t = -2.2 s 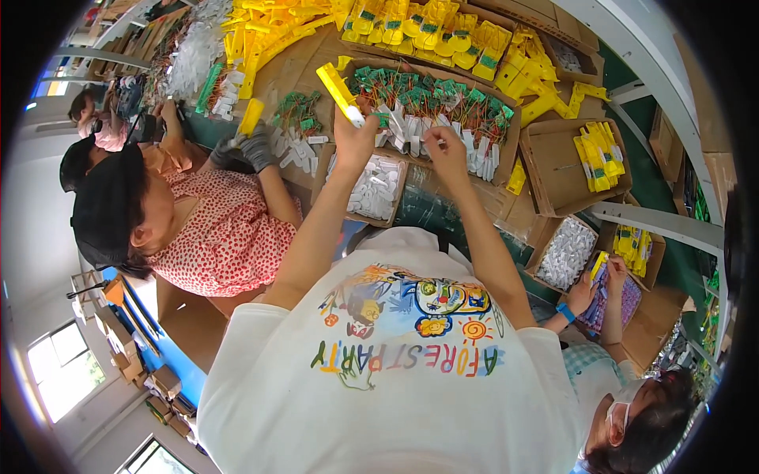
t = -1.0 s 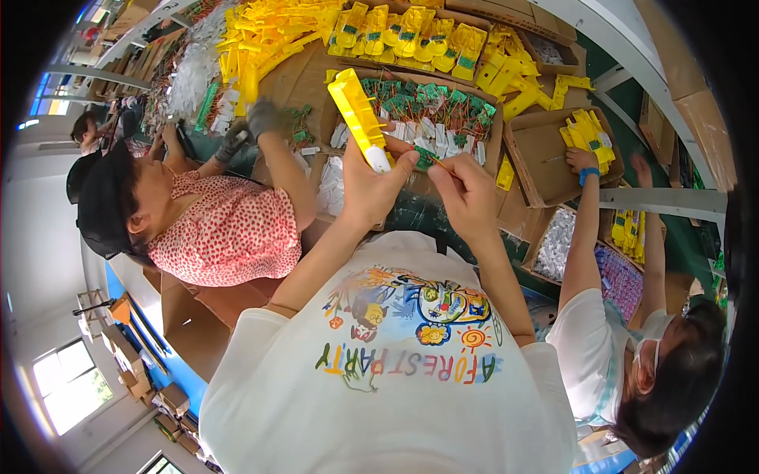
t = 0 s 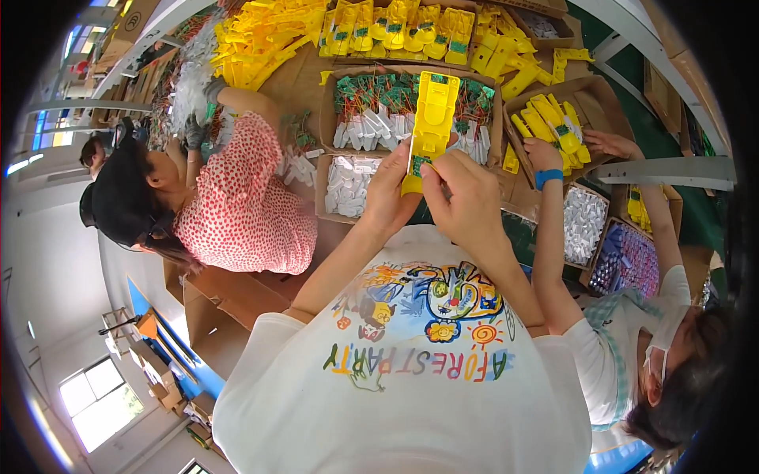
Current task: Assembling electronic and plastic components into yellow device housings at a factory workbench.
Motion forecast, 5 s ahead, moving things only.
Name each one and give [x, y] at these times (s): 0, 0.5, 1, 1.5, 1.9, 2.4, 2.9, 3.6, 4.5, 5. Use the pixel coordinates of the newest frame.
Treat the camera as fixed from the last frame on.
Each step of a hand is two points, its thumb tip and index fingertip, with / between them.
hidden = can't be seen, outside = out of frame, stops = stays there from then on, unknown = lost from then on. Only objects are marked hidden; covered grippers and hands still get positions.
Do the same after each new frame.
yellow plastic housing: [432, 128] [418, 129] [426, 130] [425, 129] [421, 132] [400, 124] [417, 132] [424, 138] [441, 172] [468, 46]
green circuit board with wired white piece: [422, 166] [414, 165] [419, 169] [412, 165] [407, 162] [401, 158] [415, 169] hidden hidden [468, 55]
left hand: [404, 142]/[434, 129] [391, 143]/[415, 125] [406, 156]/[412, 130] [414, 162]/[422, 136] [413, 160]/[426, 142] [401, 148]/[401, 128] [426, 167]/[420, 150] [439, 180]/[427, 152] [436, 195]/[440, 164] [342, 106]/[339, 98]
right hand: [428, 170]/[435, 172] [427, 165]/[439, 179] [426, 169]/[436, 181] [418, 173]/[418, 164] [421, 168]/[423, 168] [521, 135]/[497, 110] [448, 98]/[438, 83] [440, 103]/[436, 88] [453, 108]/[450, 151] [474, 7]/[488, 6]

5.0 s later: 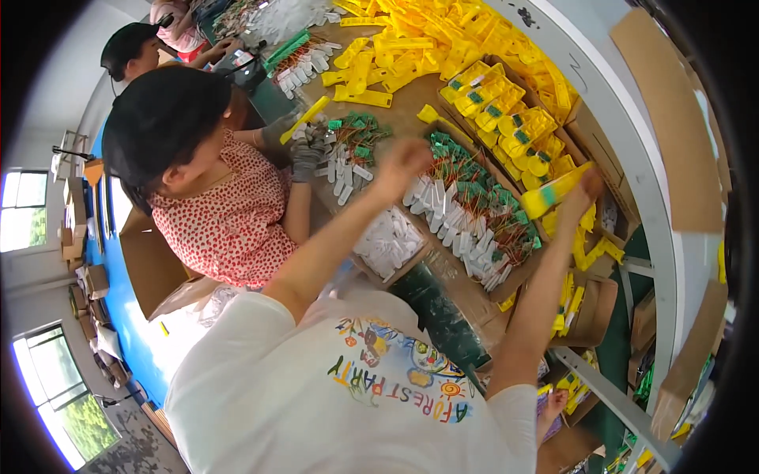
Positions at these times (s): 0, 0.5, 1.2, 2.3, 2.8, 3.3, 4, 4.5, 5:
yellow plastic housing: [555, 191] [556, 165] stops
yellow plastic housing: hidden hidden [378, 250] [410, 236] [439, 218] [475, 238] [448, 228] [476, 254] [481, 259]
green circuit board with wired white piece: [548, 194] [549, 184] [551, 167] stops
green circuit board with wired white piece: hidden hidden hidden hidden [505, 252] [468, 277] [467, 284] [460, 291] [455, 286]
small white plastic cover: hidden hidden hidden [404, 246] [424, 243] [444, 267] [429, 267] [445, 266] [451, 267]
left hand: [426, 158]/[426, 145] [400, 60]/[385, 44] [374, 254]/[389, 248] [401, 233]/[417, 245] [444, 253]/[444, 245] [467, 286]/[468, 251] [457, 278]/[456, 249] [449, 254]/[482, 257] [457, 262]/[484, 251]
right hand: [589, 172]/[595, 172] [440, 249]/[439, 249] [402, 231]/[406, 227] [439, 250]/[436, 254] [513, 260]/[507, 253] [484, 291]/[501, 260] [471, 290]/[469, 299] [464, 297]/[465, 304] [463, 294]/[462, 307]

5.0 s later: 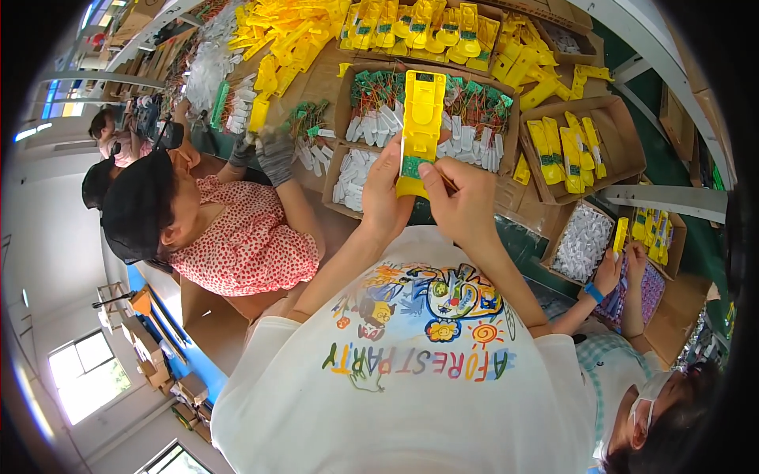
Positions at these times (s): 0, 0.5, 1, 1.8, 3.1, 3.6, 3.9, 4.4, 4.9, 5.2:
yellow plastic housing: [421, 130] [421, 132] [427, 131] [460, 145] [472, 126] [463, 149] [454, 145] [458, 146] [464, 171] [464, 83]
green circuit board with wired white piece: [414, 167] [420, 170] hidden hidden [464, 164] [455, 178] [455, 174] [460, 141] [463, 116] [464, 103]
small white plastic cover: [400, 154] [401, 155] [400, 155] hidden hidden [445, 167] [442, 164] [447, 175] [442, 195] [453, 110]
left hand: [394, 143]/[424, 124] [410, 159]/[418, 131] [416, 164]/[432, 141] [441, 184]/[451, 157] [470, 164]/[470, 153] [470, 181]/[469, 163] [466, 180]/[466, 161] [456, 178]/[448, 143] [457, 201]/[460, 178] [436, 125]/[429, 110]
right hand: [424, 169]/[439, 185] [428, 167]/[437, 179] [423, 173]/[422, 163] [445, 185]/[448, 173] [544, 187]/[549, 177] [512, 121]/[521, 118] [501, 124]/[491, 112] [483, 124]/[474, 135] [475, 109]/[472, 158] [471, 69]/[470, 65]

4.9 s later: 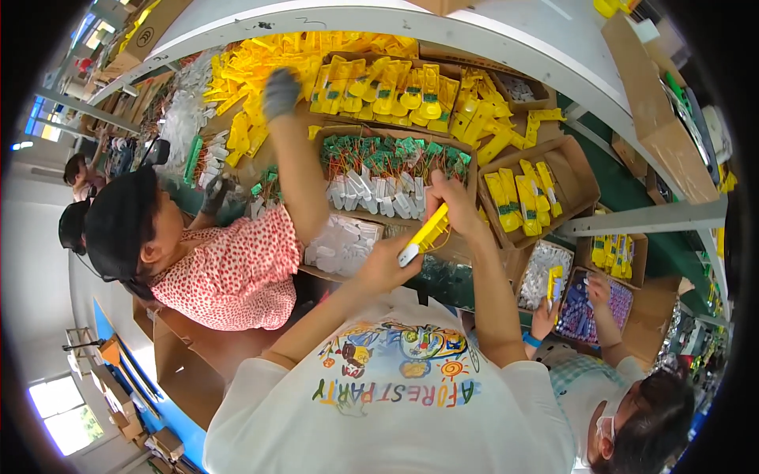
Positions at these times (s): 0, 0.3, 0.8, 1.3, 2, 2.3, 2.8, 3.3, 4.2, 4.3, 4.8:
yellow plastic housing: [427, 232] [424, 145] [418, 85] stops
yellow plastic housing: hidden hidden hidden [330, 164] [379, 303] [326, 262] [350, 224] [353, 226] [328, 222] [330, 218] [344, 154]
green circuit board with wired white piece: hidden hidden hidden hidden hidden hidden hidden hidden [377, 164] [375, 163] [391, 171]
small white plastic cover: [408, 255] [414, 171] hidden hidden hidden hidden hidden hidden hidden hidden hidden
small white plastic cover: hidden hidden hidden hidden hidden [358, 227] [357, 238] [358, 238] [329, 224] [326, 223] [350, 187]
left hand: [422, 259]/[424, 238] [399, 190]/[393, 175] [279, 116]/[268, 117] [330, 189]/[315, 171] [392, 333]/[402, 331] [338, 257]/[345, 260] [337, 225]/[363, 220] [339, 222]/[367, 241] [317, 219]/[344, 216] [327, 216]/[346, 216] [372, 185]/[355, 168]
right hand: [435, 174]/[434, 218] [430, 131]/[429, 125] [432, 143]/[429, 137] [413, 203]/[412, 197] [364, 247]/[365, 244] [362, 228]/[362, 228] [359, 242]/[364, 246] [358, 243]/[365, 246] [378, 162]/[377, 158] [373, 165]/[373, 162] [403, 166]/[400, 164]

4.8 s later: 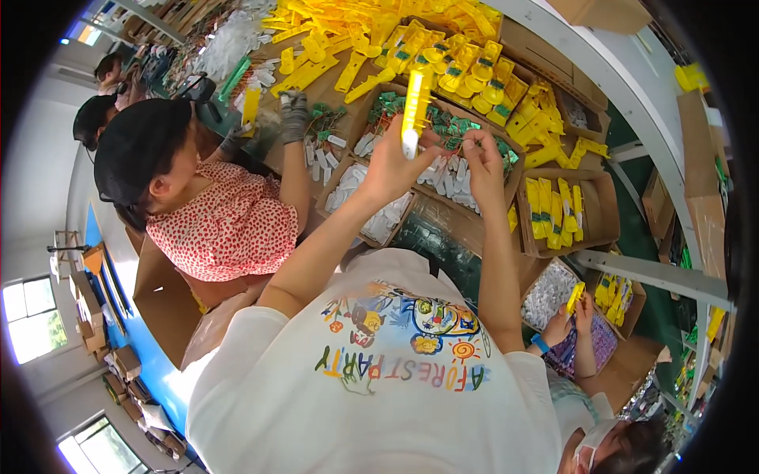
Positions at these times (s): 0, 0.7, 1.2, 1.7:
yellow plastic housing: [415, 109] [425, 110] [412, 124] [436, 154]
green circuit board with wired white piece: [452, 142] [448, 148] [446, 160] [433, 188]
small white plastic cover: [410, 142] [415, 142] [406, 163] [413, 175]
left hand: [433, 148]/[421, 127] [437, 150]/[427, 125] [438, 163]/[426, 136] [411, 161]/[445, 157]
right hand: [465, 142]/[462, 139] [450, 152]/[444, 151] [451, 164]/[447, 177] [440, 194]/[446, 202]

